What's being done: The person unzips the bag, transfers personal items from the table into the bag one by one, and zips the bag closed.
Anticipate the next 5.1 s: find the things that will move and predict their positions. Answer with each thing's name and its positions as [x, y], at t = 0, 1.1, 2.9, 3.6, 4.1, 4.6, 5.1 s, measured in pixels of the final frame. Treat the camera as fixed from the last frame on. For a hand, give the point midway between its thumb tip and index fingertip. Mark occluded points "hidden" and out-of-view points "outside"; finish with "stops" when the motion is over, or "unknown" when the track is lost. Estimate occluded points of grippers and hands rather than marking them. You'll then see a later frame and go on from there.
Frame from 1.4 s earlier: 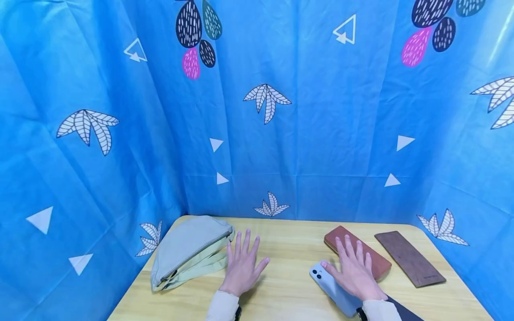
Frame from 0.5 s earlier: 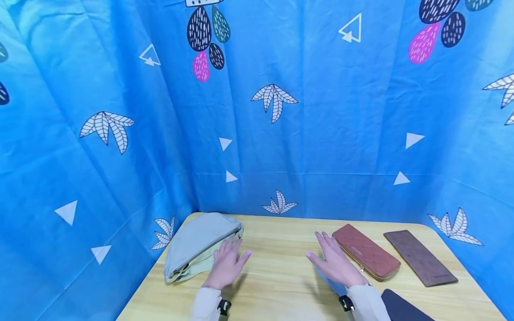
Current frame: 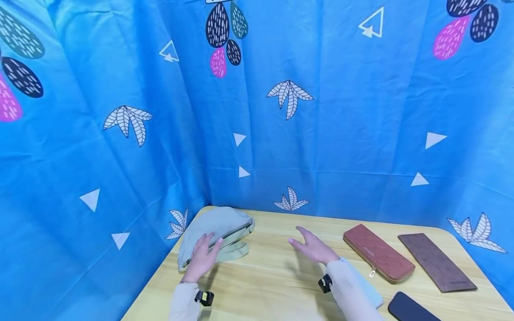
gray-green crescent zip bag: [214, 232] [214, 232] [218, 238] [218, 239] [223, 238] [235, 238] [251, 237]
left hand: [214, 237] [181, 250] unknown
right hand: [291, 233] [259, 224] [253, 225] [253, 226] [258, 228] [273, 232] [289, 233]

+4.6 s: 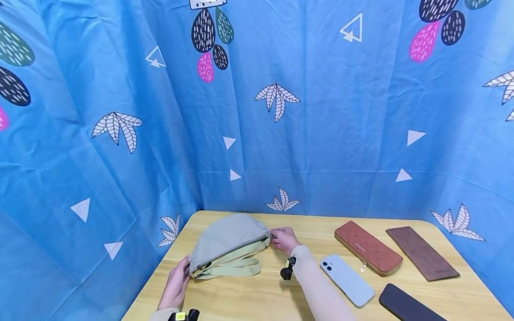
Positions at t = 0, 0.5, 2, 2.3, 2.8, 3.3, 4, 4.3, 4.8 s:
gray-green crescent zip bag: [230, 241] [245, 239] [261, 237] [262, 237] [261, 236] [265, 234] stops
left hand: [185, 257] [199, 252] [215, 249] [220, 252] [226, 255] [227, 253] stops
right hand: [267, 232] [283, 233] [301, 231] [300, 227] [281, 224] [250, 228] [246, 254] [246, 255] [244, 258]

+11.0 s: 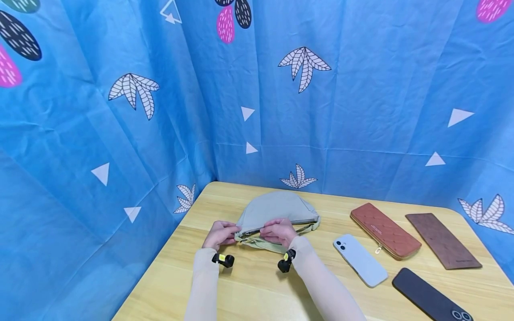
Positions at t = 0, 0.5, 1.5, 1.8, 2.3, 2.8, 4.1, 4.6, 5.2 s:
right hand: [258, 230] [259, 230] [258, 229] [257, 230] [253, 234] [249, 240] [252, 238] [255, 237] [256, 236]

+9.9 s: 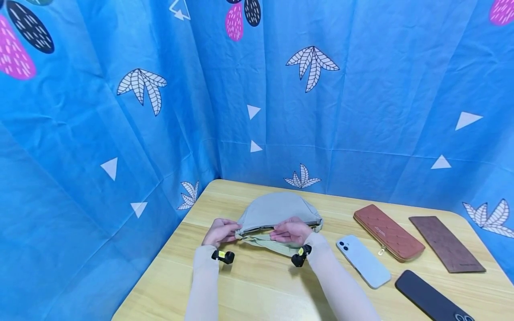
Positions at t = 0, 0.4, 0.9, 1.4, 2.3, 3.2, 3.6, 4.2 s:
right hand: [270, 230] [272, 230] [274, 229] [277, 228] [281, 227] [286, 226] [289, 225] [292, 224]

